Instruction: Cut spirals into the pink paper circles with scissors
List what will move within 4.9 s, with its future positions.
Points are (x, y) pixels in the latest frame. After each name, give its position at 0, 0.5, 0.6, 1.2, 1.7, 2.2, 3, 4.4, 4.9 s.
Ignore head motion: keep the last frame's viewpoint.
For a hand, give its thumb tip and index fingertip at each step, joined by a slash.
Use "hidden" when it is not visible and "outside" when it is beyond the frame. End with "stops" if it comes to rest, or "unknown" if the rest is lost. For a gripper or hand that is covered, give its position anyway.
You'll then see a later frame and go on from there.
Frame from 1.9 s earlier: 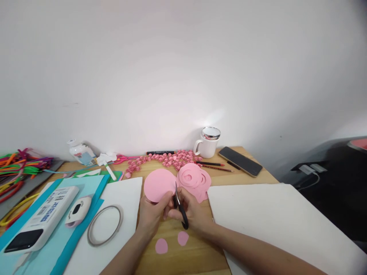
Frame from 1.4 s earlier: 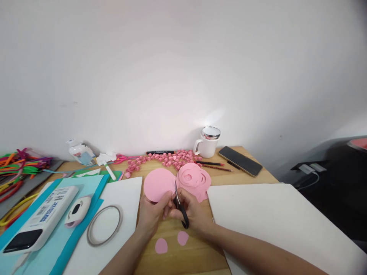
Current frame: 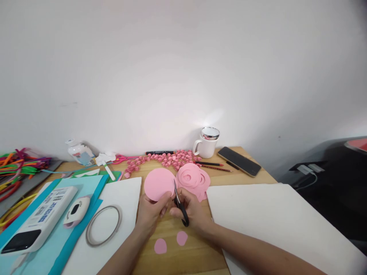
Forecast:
left hand: (171, 192)/(163, 211) (171, 192)/(166, 209) (172, 193)/(167, 209) (172, 193)/(166, 211) (169, 191)/(167, 204) (171, 193)/(164, 209) (168, 191)/(166, 202) stops

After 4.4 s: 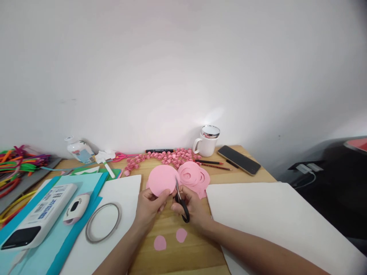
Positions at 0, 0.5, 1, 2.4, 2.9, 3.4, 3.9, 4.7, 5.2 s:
right hand: (169, 208)/(174, 199) (167, 210)/(173, 202) (170, 208)/(176, 189) (168, 211)/(175, 188) (168, 209)/(176, 188) (169, 206)/(175, 190) (168, 211)/(174, 187) (169, 207)/(175, 189) (168, 208)/(173, 191)

